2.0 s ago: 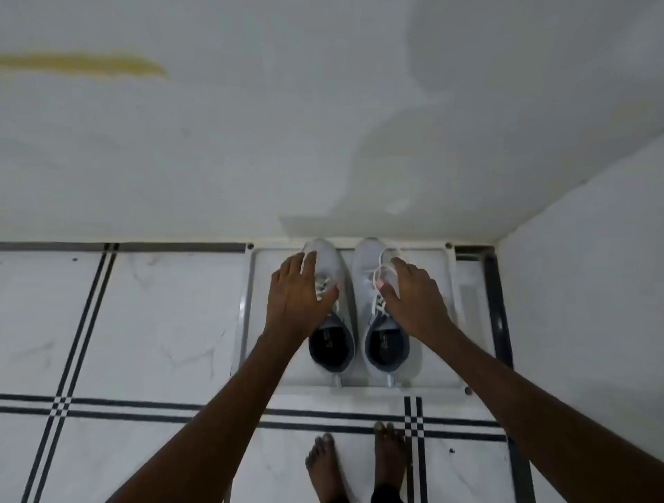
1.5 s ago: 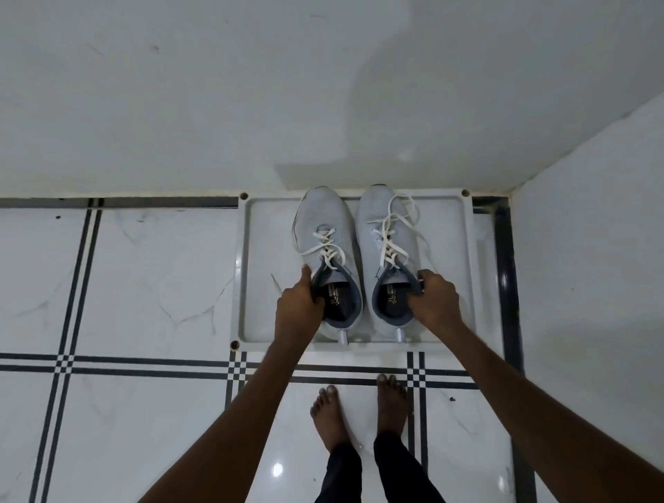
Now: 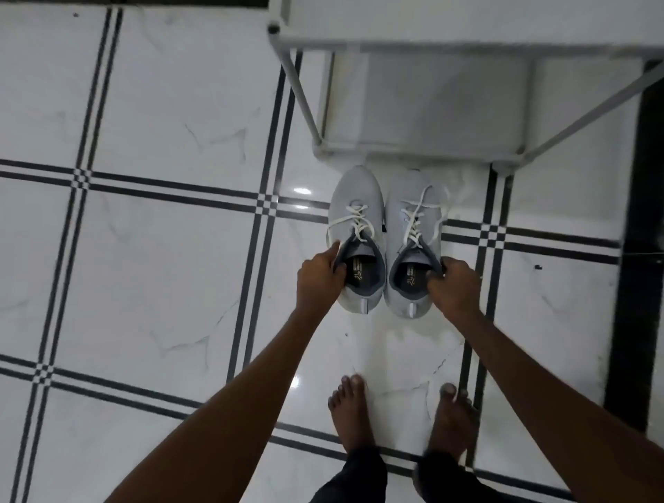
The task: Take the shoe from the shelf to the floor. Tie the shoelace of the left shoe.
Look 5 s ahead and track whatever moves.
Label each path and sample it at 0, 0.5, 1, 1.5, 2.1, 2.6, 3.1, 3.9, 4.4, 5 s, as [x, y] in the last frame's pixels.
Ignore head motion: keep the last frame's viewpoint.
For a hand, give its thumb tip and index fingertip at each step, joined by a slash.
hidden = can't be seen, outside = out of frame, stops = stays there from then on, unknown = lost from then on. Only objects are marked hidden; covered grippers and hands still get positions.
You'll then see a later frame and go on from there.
gray sneaker with white laces: [357, 239] [347, 228] [331, 237] [330, 236] [330, 238] [327, 238] [319, 244] [319, 244] [321, 241] [327, 238]
gray sneaker with white laces: [413, 243] [394, 230] [390, 235] stops
left hand: [339, 263]/[338, 239] [328, 250]/[329, 235] [318, 245]/[313, 248] [309, 236]/[307, 237] [296, 236]/[301, 237] [312, 218]/[312, 222] [327, 207]/[326, 213] [310, 212]/[308, 211] [300, 204]/[301, 205] [322, 234]/[318, 232]
right hand: [433, 275]/[433, 277] [406, 246]/[420, 234] [334, 210]/[332, 216] [367, 200]/[376, 191] [369, 236]/[359, 234] [347, 220]/[343, 221] [314, 185]/[315, 183] [336, 213]/[318, 215] [336, 193]/[333, 195] [341, 232]/[335, 231]

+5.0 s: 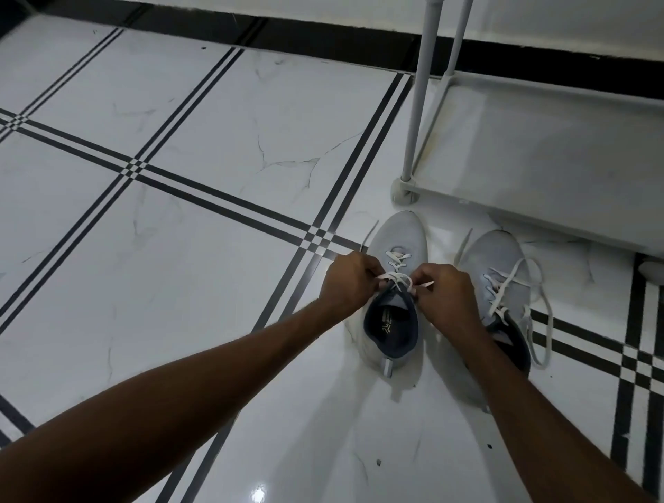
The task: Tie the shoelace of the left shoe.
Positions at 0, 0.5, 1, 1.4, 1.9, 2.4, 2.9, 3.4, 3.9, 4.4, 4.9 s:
gray sneaker with white laces: [394, 291] [396, 290] [397, 291] [396, 292] [394, 294] [391, 295] [393, 296] [396, 300] stops
left hand: [387, 285]/[381, 281] [350, 290]/[360, 293] [377, 289]/[376, 288] [349, 291]/[361, 295] [341, 298]/[343, 300] [389, 252]/[390, 255] [393, 276]/[398, 268] [401, 272]/[406, 278] [389, 277]/[393, 277] [391, 286]/[392, 285] [377, 309]/[367, 302]
right hand: [414, 291]/[407, 287] [459, 306]/[447, 295] [416, 291]/[412, 290] [433, 301]/[421, 300] [425, 305]/[429, 307] [407, 267]/[403, 270] [412, 275]/[396, 262] [405, 280]/[403, 262] [411, 276]/[404, 275] [416, 284]/[413, 282] [435, 283]/[427, 276]

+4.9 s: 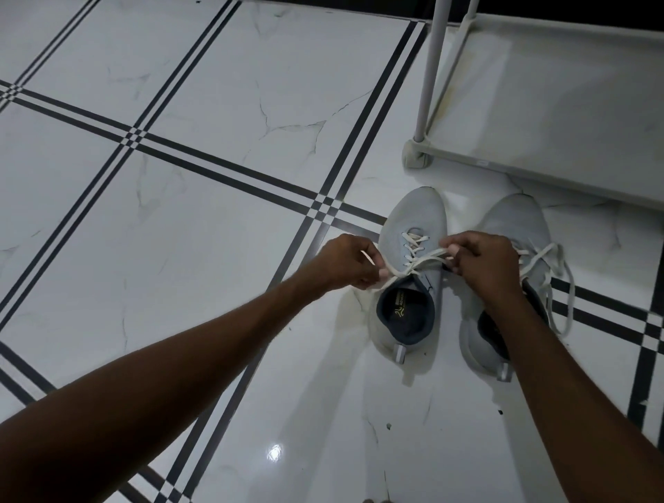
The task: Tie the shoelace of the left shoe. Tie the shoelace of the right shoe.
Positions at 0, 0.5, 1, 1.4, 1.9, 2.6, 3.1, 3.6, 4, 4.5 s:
gray sneaker with white laces: [409, 273] [409, 272] [407, 272] [410, 271] [404, 275] [394, 277] stops
gray sneaker with white laces: [513, 282] [513, 282] [513, 282] [513, 282] [513, 282] [513, 282] [524, 286] stops
left hand: [387, 278]/[378, 270] [393, 284]/[381, 263] [393, 275]/[389, 270] [388, 273]/[390, 275] [370, 275]/[375, 284] [351, 288]/[354, 298] [481, 261]/[488, 253] [522, 263]/[520, 258] [513, 249]/[524, 246] [482, 255]/[489, 257]
right hand: [449, 250]/[440, 242] [426, 242]/[426, 234] [433, 261]/[421, 255] [440, 259]/[431, 259] [439, 262]/[439, 270] [448, 266]/[433, 272] [542, 265]/[532, 263] [568, 283]/[579, 285] [560, 261]/[546, 260] [581, 272]/[574, 272]

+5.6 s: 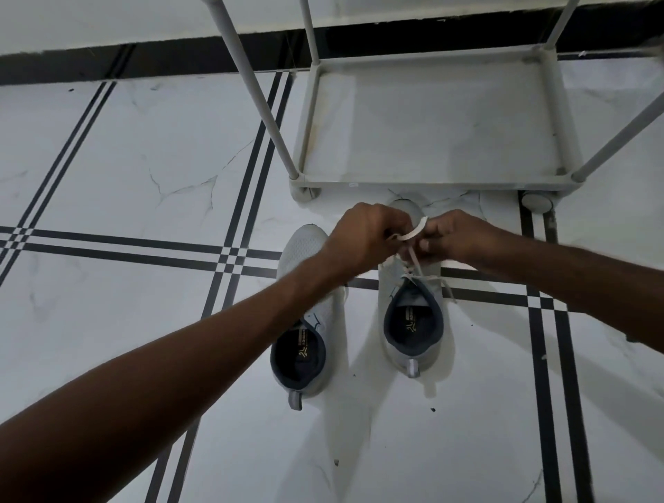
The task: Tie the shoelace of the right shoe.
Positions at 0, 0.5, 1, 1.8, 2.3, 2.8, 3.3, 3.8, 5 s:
left hand: [402, 242]/[403, 238] [371, 249]/[376, 256] [400, 291]/[398, 281] [360, 290]/[371, 292] [354, 272]/[355, 280] [397, 238]/[402, 246] [403, 263]/[405, 256] [403, 256]/[412, 261] [375, 299]/[373, 292]
right hand: [420, 249]/[403, 248] [453, 230]/[450, 231] [433, 286]/[418, 276] [458, 292]/[446, 286] [456, 283]/[454, 285] [414, 253]/[410, 251] [409, 262]/[390, 244] [414, 272]/[414, 250] [443, 265]/[435, 264]

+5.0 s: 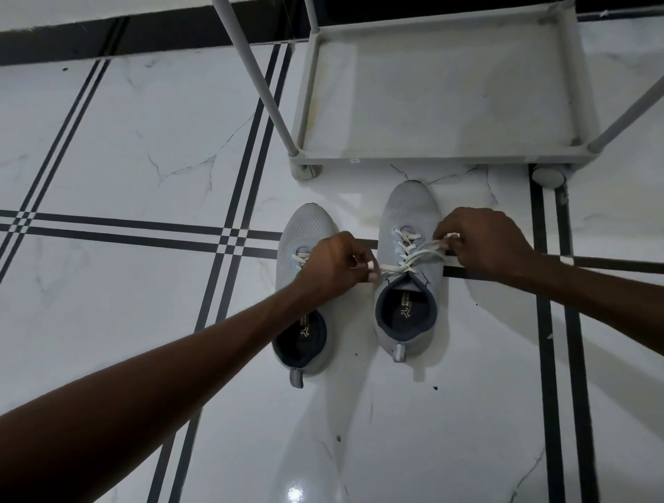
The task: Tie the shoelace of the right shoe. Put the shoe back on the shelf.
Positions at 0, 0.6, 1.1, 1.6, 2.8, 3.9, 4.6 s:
gray sneaker with white laces: [306, 290] [306, 290] [306, 290] [306, 290] [306, 290] [286, 251] hidden
gray sneaker with white laces: [409, 269] [407, 269] [407, 269] [407, 268] [400, 267] [379, 235] hidden
left hand: [376, 277]/[374, 271] [394, 280]/[382, 271] [380, 267]/[382, 257] [359, 269]/[368, 279] [356, 273]/[352, 252] [264, 310]/[268, 290] unknown
right hand: [447, 242]/[439, 241] [432, 262]/[420, 251] [435, 244]/[419, 245] [452, 255]/[437, 255] [426, 243]/[433, 234] [398, 271]/[406, 218] unknown

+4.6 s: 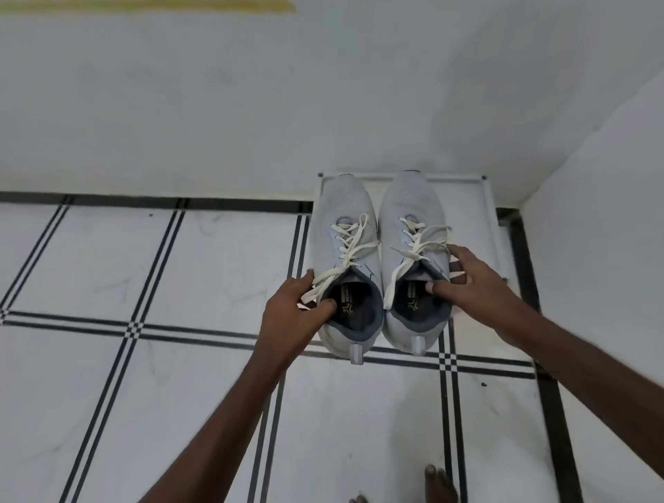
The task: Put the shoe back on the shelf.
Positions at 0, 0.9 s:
gray sneaker with white laces: [348, 264] [393, 205]
gray sneaker with white laces: [414, 261] [432, 206]
left hand: [332, 306]/[334, 286] [384, 229]/[381, 219]
right hand: [427, 287]/[436, 249] [439, 224]/[448, 204]

